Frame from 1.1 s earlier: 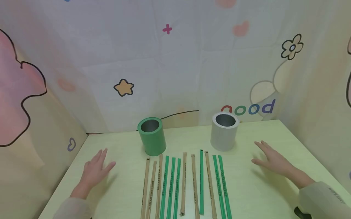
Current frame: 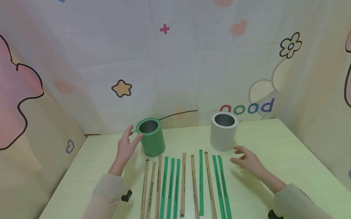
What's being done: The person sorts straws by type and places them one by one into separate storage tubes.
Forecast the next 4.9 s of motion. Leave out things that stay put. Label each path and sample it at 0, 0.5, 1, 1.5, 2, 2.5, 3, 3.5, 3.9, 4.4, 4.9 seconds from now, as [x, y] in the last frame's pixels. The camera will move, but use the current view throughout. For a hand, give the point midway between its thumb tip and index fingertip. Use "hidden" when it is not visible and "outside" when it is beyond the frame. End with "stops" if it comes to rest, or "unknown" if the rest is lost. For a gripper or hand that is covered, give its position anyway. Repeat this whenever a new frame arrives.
green wrapped straw: [225, 187] [225, 187] [225, 187] [225, 187] [226, 188] [230, 188] [231, 188] [224, 172] [208, 151] [190, 123] [181, 107]
right hand: [229, 150] [226, 154] [222, 157] [220, 158] [219, 163] [222, 162] [222, 161] [216, 143] [204, 126] [193, 103] [189, 91]

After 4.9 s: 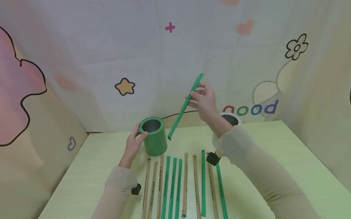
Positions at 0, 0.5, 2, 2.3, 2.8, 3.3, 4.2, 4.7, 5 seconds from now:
green wrapped straw: [185, 106] [176, 102] [163, 119] stops
right hand: [193, 91] [188, 91] [169, 120] [170, 129] [181, 143] [197, 150] [215, 158] [215, 161] [215, 162]

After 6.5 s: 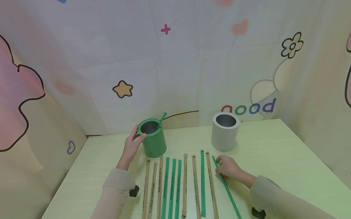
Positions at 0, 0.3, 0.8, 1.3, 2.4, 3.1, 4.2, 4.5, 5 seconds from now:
green wrapped straw: [227, 188] [229, 187] [229, 183] [218, 170] [185, 109] [177, 108] [164, 119] stops
right hand: [216, 163] [216, 163] [216, 155] [210, 140] [195, 95] [186, 101] [169, 116] [170, 119] [175, 124]

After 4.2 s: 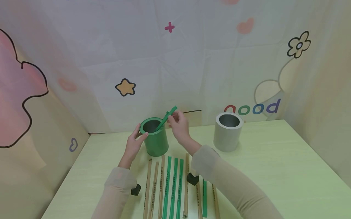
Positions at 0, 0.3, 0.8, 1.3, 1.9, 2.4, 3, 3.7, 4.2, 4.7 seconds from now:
green wrapped straw: [205, 196] [205, 196] [205, 196] [205, 196] [205, 196] [205, 196] [205, 196] [203, 184] stops
right hand: [171, 115] [172, 119] [178, 123] [186, 131] [195, 143] [199, 149] [201, 154] stops

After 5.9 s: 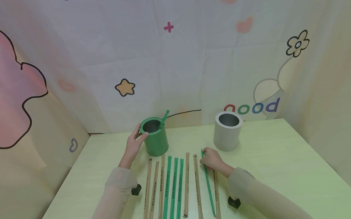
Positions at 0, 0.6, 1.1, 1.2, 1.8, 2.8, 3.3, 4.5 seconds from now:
green wrapped straw: [208, 183] [206, 173] [198, 151] [198, 146] [196, 115] [180, 105] [173, 108] [164, 122]
right hand: [203, 153] [200, 143] [196, 127] [196, 120] [200, 94] [190, 95] [184, 102] [168, 119]

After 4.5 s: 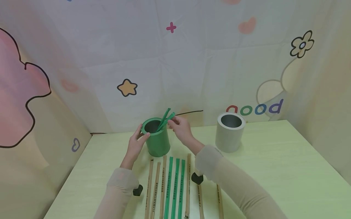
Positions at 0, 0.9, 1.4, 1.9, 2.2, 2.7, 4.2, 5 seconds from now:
brown paper-wrapped straw: [188, 186] [188, 186] [188, 186] [188, 186] [188, 186] [188, 187] [194, 190] [194, 190]
right hand: [170, 120] [173, 134] [176, 146] [179, 157] [181, 161] [180, 163] [178, 168] [181, 168]

